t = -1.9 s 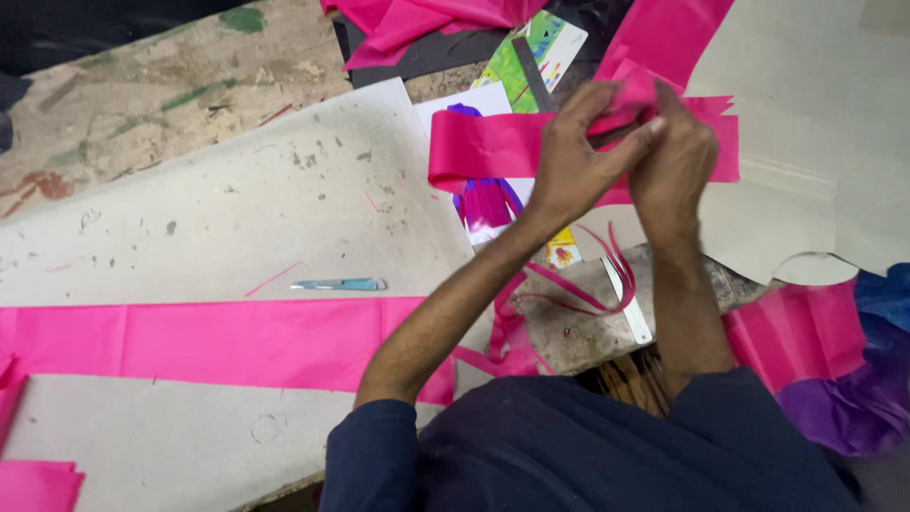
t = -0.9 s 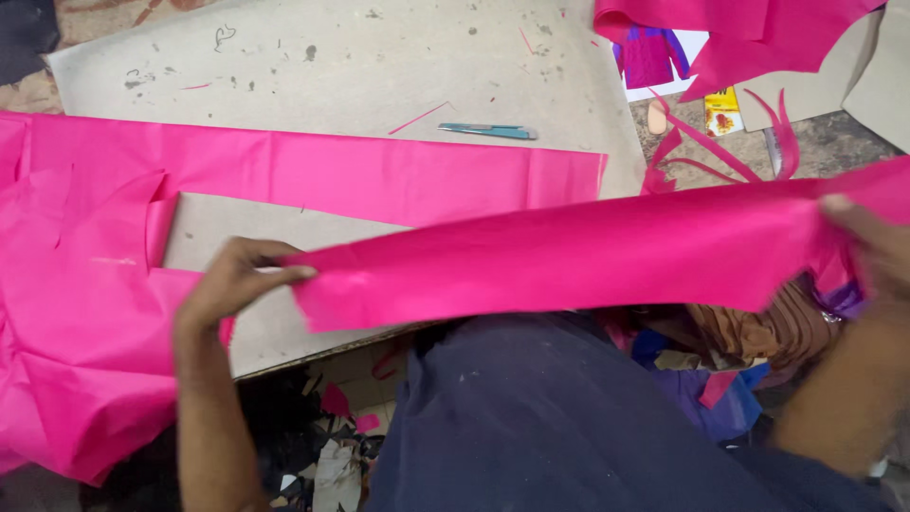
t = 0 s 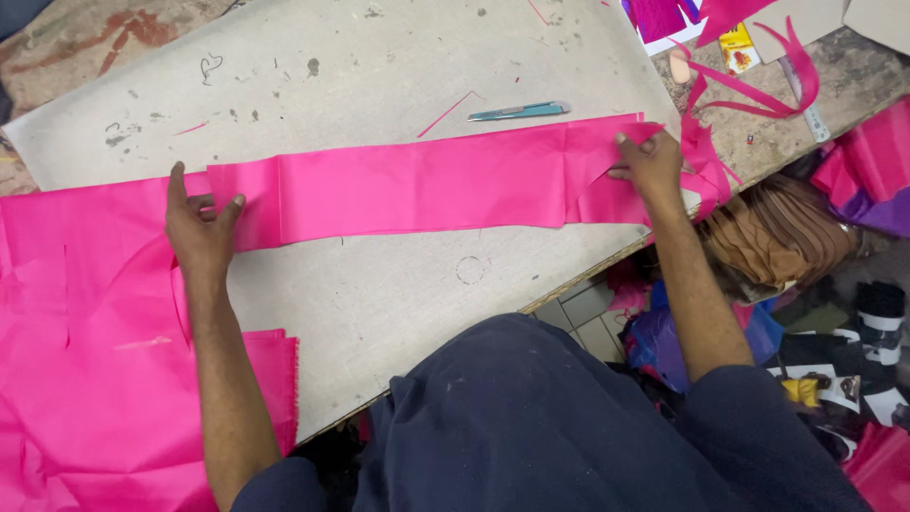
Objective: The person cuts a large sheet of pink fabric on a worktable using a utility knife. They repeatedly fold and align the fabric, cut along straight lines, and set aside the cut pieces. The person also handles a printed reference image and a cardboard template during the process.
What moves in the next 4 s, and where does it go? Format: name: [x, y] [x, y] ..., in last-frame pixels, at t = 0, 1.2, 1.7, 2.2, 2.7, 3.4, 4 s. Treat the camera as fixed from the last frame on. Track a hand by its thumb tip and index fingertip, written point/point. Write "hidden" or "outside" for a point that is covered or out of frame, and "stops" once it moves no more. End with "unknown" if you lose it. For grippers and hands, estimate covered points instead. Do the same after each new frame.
pink fabric template strip: [434, 182] [436, 183] [413, 189] [414, 188] [423, 187] stops
left hand: [241, 198]/[185, 169] [244, 206]/[232, 187] [238, 214]/[226, 197] [235, 220]/[224, 200] [235, 218]/[226, 199] [239, 214]/[228, 194] [242, 208]/[230, 187]
right hand: [616, 133]/[624, 136] [612, 127]/[619, 116] [612, 129]/[619, 126] [619, 122]/[625, 126] [619, 124]/[634, 126] [600, 146]/[609, 137] [554, 182]/[604, 142]

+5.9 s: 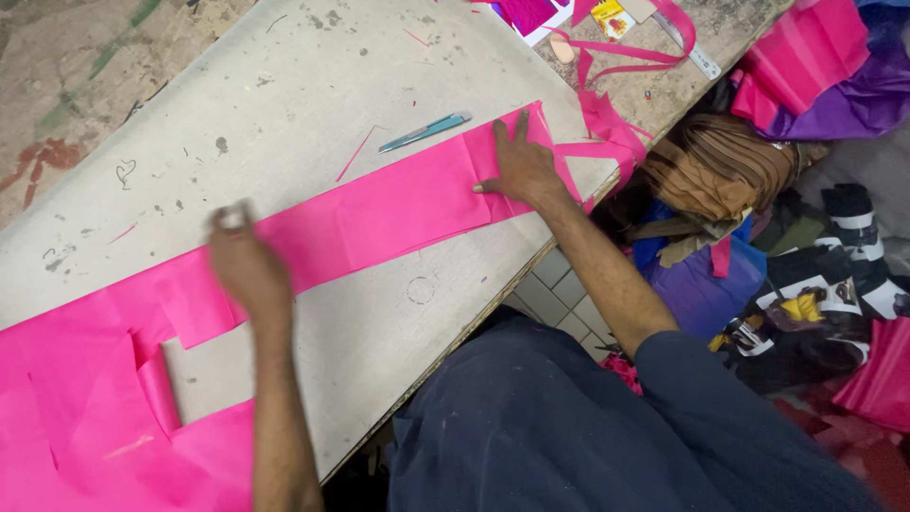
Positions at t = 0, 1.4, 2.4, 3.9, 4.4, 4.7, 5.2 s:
pink fabric template strip: [363, 225] [343, 231] [303, 263] [312, 240] [352, 221] [358, 214] [365, 211]
teal utility knife: [427, 131] [439, 54] [538, 134] [567, 242] [574, 242] [560, 226] [449, 185]
small pink fabric offcut: hidden hidden [536, 208] [576, 295] [546, 286] hidden hidden
left hand: [247, 216]/[222, 208] [478, 166]/[503, 131] [490, 183]/[533, 123] [478, 175]/[528, 111] [478, 155]/[509, 105] [396, 234]/[381, 211] [315, 248]/[278, 239]
right hand: [474, 194]/[501, 119] [443, 55]/[440, 39] [527, 128]/[537, 112] [580, 269]/[578, 253] [583, 255]/[577, 239] [560, 232]/[554, 213] [441, 204]/[432, 172]

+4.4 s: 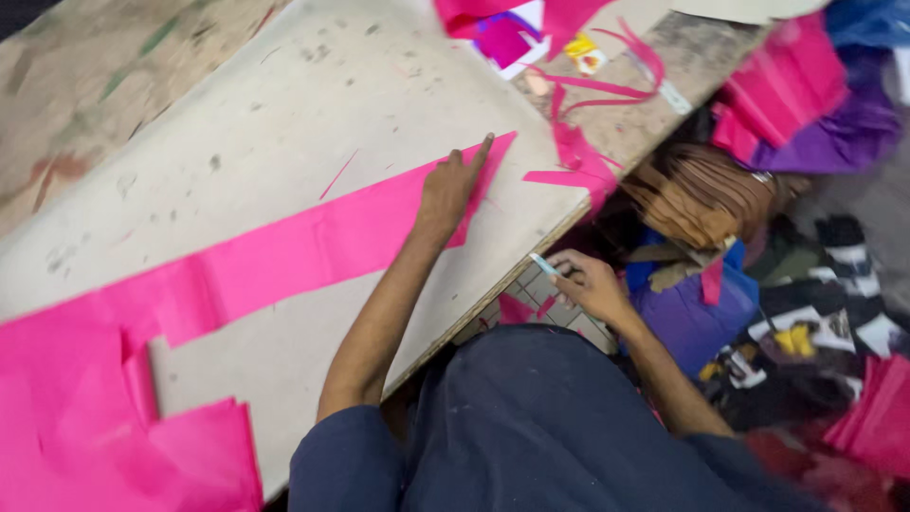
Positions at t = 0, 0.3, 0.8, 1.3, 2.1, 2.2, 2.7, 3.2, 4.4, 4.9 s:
pink fabric template strip: [334, 239] [336, 233] [345, 230] [337, 233] [338, 248] [337, 247] [340, 246] [332, 253] [340, 254] [330, 257]
teal utility knife: [546, 267] [529, 252] [424, 209] [427, 210] [432, 218] [433, 216] [434, 214] [433, 215] [468, 209] [441, 188]
left hand: [457, 181]/[486, 135] [372, 253]/[358, 231] [298, 263]/[263, 253] [217, 284]/[175, 287] [191, 306]/[164, 312] [184, 310]/[162, 316] [182, 314]/[169, 318] [181, 317]/[165, 322] [171, 328]/[157, 323] [168, 328]/[154, 326]
right hand: [552, 280]/[548, 264] [527, 258]/[524, 239] [416, 226]/[410, 196] [421, 229]/[417, 198] [423, 240]/[415, 191] [423, 240]/[415, 191] [424, 237]/[417, 190] [425, 239]/[416, 192] [452, 222]/[477, 171] [436, 205]/[429, 163]

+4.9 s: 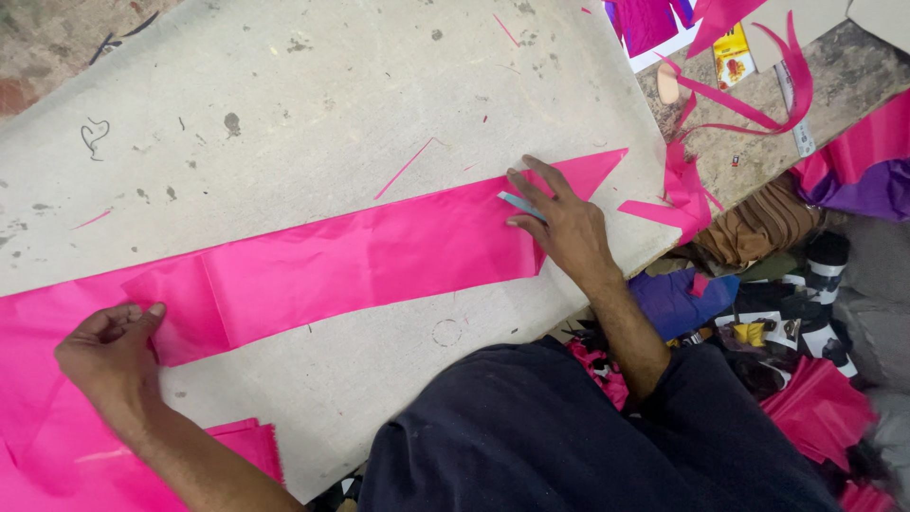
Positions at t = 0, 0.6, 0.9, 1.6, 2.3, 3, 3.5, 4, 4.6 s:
pink fabric template strip: [370, 259] [376, 258] [377, 261] [378, 260] [389, 253] [398, 242] [395, 238] [383, 227] [392, 225]
teal utility knife: [522, 206] [519, 208] [519, 223] [532, 195] [541, 189] [535, 183] [532, 170] [529, 151] [344, 196]
left hand: [158, 311]/[139, 308] [159, 308]/[140, 305] [158, 316]/[138, 306] [159, 315]/[139, 305] [161, 304]/[142, 302] [168, 290]/[153, 293] [170, 279]/[151, 286] [208, 253]/[163, 250] [292, 240]/[163, 243]
right hand: [510, 224]/[514, 173] [522, 226]/[519, 189] [523, 241]/[519, 204] [527, 215]/[528, 176] [529, 200]/[543, 182] [533, 186]/[538, 180] [532, 177]/[533, 166] [530, 169]/[531, 154] [374, 205]/[359, 190]

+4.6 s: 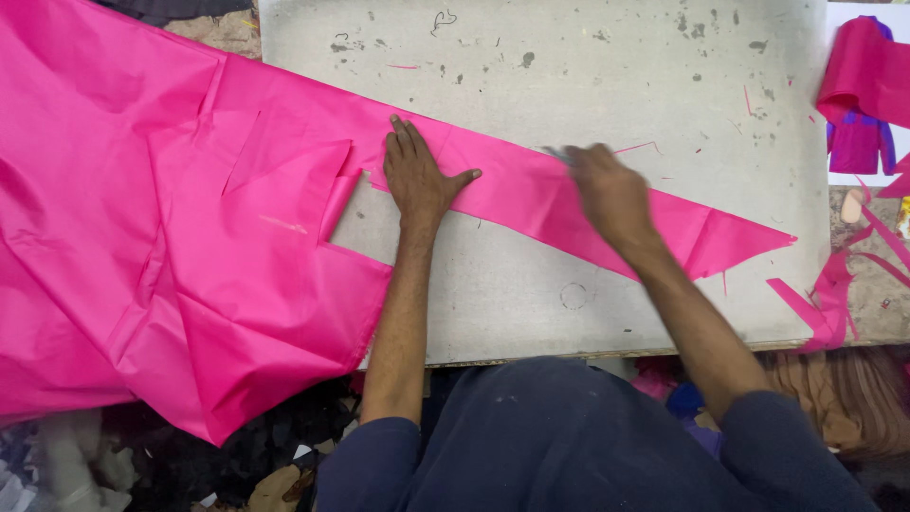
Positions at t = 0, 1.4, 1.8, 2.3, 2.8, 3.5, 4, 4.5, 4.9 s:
pink fabric template strip: [562, 206] [586, 210] [584, 213] [538, 207] [538, 206] [546, 206] [557, 201] [557, 207] [546, 206]
teal utility knife: [560, 155] [508, 150] [563, 168] [657, 202] [727, 227] [847, 276] [792, 214] [798, 249] [796, 247]
tangled pink fabric scrap: [829, 296] [829, 296] [829, 296] [829, 296] [829, 296] [850, 361] outside stops
left hand: [481, 176]/[402, 124] [471, 182]/[387, 121] [463, 178]/[380, 115] [456, 175]/[376, 111] [453, 175]/[374, 111] [462, 176]/[383, 108] [474, 168]/[387, 104] [468, 176]/[387, 112] [464, 175]/[384, 110]
right hand: [578, 173]/[573, 157] [473, 147]/[464, 130] [523, 162]/[516, 146] [610, 195]/[606, 177] [681, 222]/[679, 204] [840, 286]/[838, 270] [786, 223]/[789, 212] [793, 252]/[797, 243] [792, 250]/[789, 242]

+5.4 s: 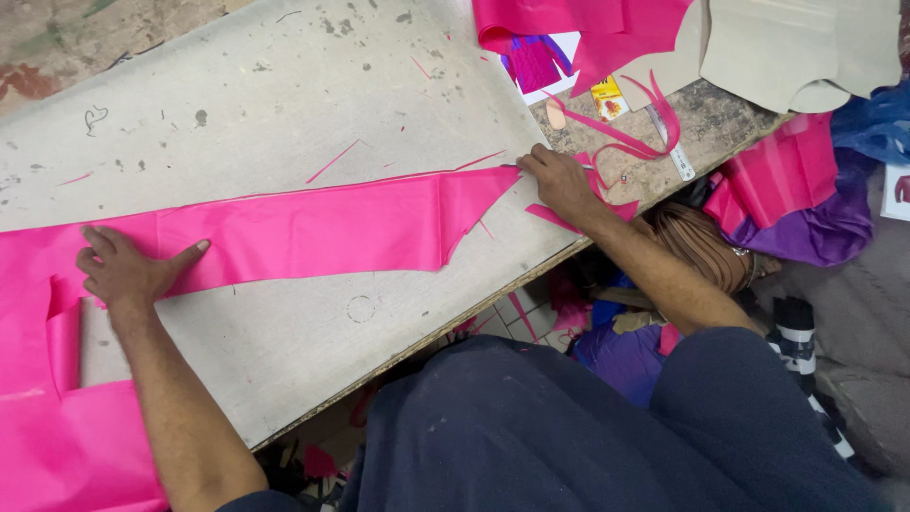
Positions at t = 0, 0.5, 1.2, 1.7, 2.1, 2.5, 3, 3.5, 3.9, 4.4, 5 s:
pink fabric template strip: [327, 230] [334, 221] [293, 220] [264, 225] [257, 225] [298, 215] [316, 227] [306, 234] [263, 165] [323, 139] [336, 144]
teal utility knife: [518, 165] [610, 143] [96, 229] [130, 204] [111, 106] [292, 179] [585, 173] stops
pink fabric panel: hidden hidden hidden hidden hidden hidden hidden hidden [261, 153] [323, 94] [333, 100]
thin pink fabric sliver: hidden hidden hidden [255, 185] [236, 157] [261, 165] stops
left hand: [213, 245]/[95, 222] [221, 230]/[92, 211] [233, 218]/[141, 218] [233, 220]/[170, 223] [238, 221]/[155, 219] [229, 218]/[145, 215] [177, 233]/[135, 191] [85, 258]/[83, 254] outside [143, 142]/[147, 135] [116, 106]/[100, 96]
right hand: [535, 171]/[521, 164] [588, 149]/[578, 138] [118, 215]/[92, 218] [136, 243]/[120, 252] [129, 137]/[116, 141] [294, 183]/[281, 180] [462, 186]/[451, 144] [453, 200]/[417, 152] [499, 99]/[487, 96] [512, 195]/[494, 169] [504, 181]/[521, 146]

